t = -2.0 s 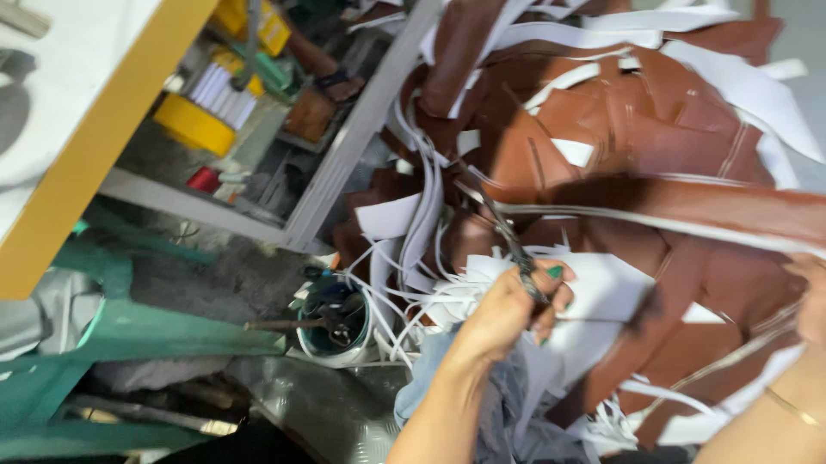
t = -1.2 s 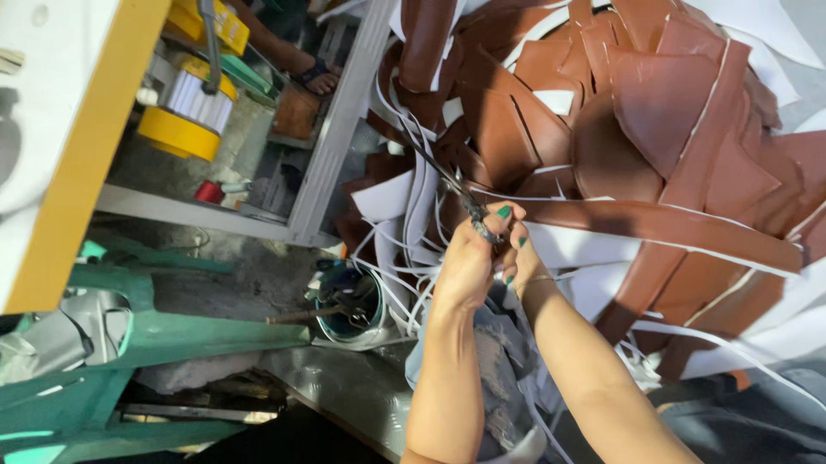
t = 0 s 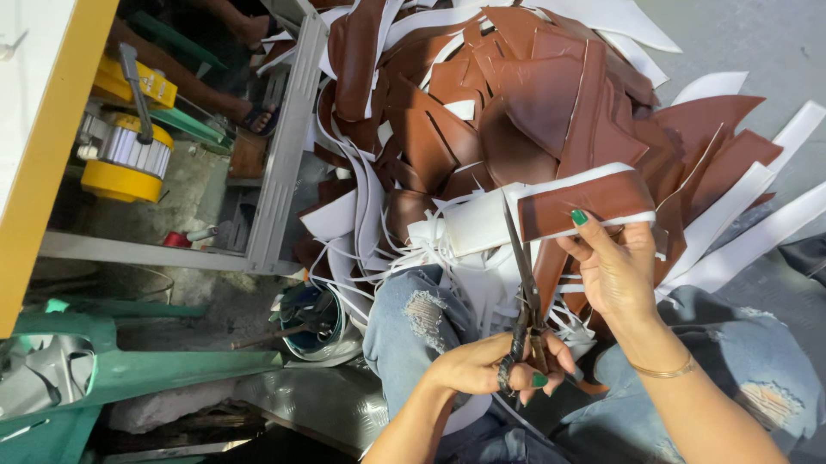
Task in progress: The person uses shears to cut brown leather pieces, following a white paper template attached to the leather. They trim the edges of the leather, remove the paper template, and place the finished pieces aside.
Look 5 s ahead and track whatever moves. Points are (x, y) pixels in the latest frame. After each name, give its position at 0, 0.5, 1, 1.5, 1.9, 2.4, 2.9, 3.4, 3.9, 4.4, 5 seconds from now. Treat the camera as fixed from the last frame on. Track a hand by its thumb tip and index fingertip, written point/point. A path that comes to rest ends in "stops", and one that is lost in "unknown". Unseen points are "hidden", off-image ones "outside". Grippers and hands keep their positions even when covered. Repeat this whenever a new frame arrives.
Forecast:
black-handled metal shears: (530, 296) (536, 300) (523, 307) (527, 330) (533, 346) (535, 356) (538, 363) (545, 356) (547, 345) (550, 343) (544, 336)
long brown leather strip with white backing: (591, 202) (597, 207) (605, 203) (605, 222) (604, 228) (590, 235) (623, 222) (612, 215) (593, 224) (591, 224) (588, 243)
left hand: (534, 382)/(565, 369) (540, 375)/(566, 375) (530, 386)/(540, 398) (500, 418)/(532, 424) (498, 432)/(520, 443) (512, 443)/(522, 451) (511, 442)/(527, 449) (527, 439)/(540, 448) (526, 419)/(548, 432) (538, 423)/(544, 437) (526, 415)/(536, 427)
right hand: (584, 218)/(597, 191) (587, 223)/(598, 198) (602, 221)/(616, 185) (598, 249)/(601, 200) (600, 260)/(596, 212) (655, 200)/(612, 184) (649, 187)/(644, 177) (639, 197)/(632, 186) (609, 218)/(602, 213) (609, 221)/(600, 220) (639, 181)/(600, 179)

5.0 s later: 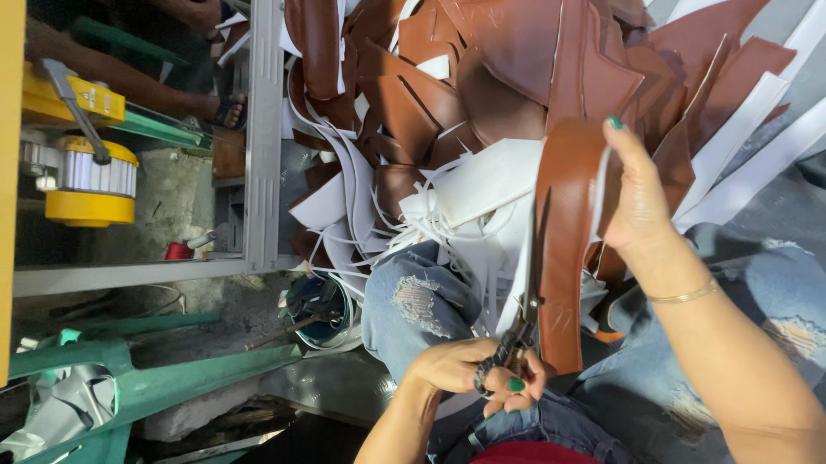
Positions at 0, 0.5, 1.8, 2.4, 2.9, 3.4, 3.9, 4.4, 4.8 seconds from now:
black-handled metal shears: (530, 304) (544, 314) (542, 298) (534, 289) (534, 312) (543, 311) (541, 302) (533, 295) (531, 294)
long brown leather strip with white backing: (568, 200) (584, 174) (563, 194) (552, 201) (582, 189) (579, 189) (567, 195) (555, 208) (552, 214)
left hand: (516, 386)/(531, 396) (529, 401)/(545, 410) (536, 387)/(552, 391) (531, 379)/(547, 383) (524, 391)/(545, 387) (528, 398)/(543, 406) (521, 391)/(547, 400) (516, 384)/(541, 390) (520, 382)/(542, 390)
right hand: (614, 125)/(573, 128) (622, 138)/(601, 132) (589, 169)/(580, 181) (581, 183)/(573, 198) (593, 134)/(579, 130) (599, 138)/(591, 123) (585, 155)/(579, 134) (560, 179)/(561, 147) (556, 183)/(555, 163)

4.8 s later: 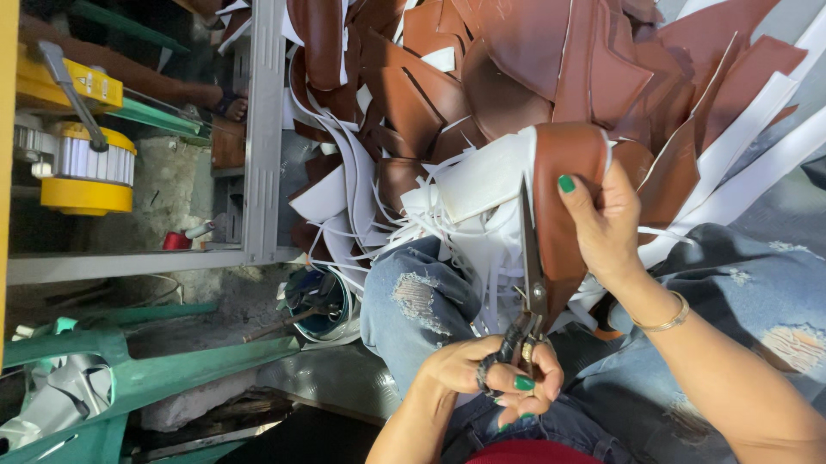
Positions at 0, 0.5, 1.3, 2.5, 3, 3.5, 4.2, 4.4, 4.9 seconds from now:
black-handled metal shears: (537, 294) (536, 300) (539, 298) (529, 299) (531, 296) (535, 299) (524, 279) (523, 279) (534, 304)
long brown leather strip with white backing: (561, 213) (571, 222) (567, 205) (559, 190) (571, 167) (563, 173) (535, 184) (529, 176) (576, 176)
left hand: (523, 384)/(546, 392) (521, 390)/(541, 397) (531, 385)/(544, 396) (514, 384)/(542, 380) (522, 382)/(547, 375) (528, 383)/(549, 389) (510, 372)/(541, 380) (486, 367)/(538, 375) (519, 397)/(543, 387)
right hand: (566, 180)/(566, 160) (606, 157)/(552, 167) (578, 165)/(565, 147) (559, 173)/(552, 154) (562, 178)/(575, 145) (576, 182)/(576, 142) (549, 210)/(547, 167) (550, 210)/(541, 171) (586, 166)/(564, 159)

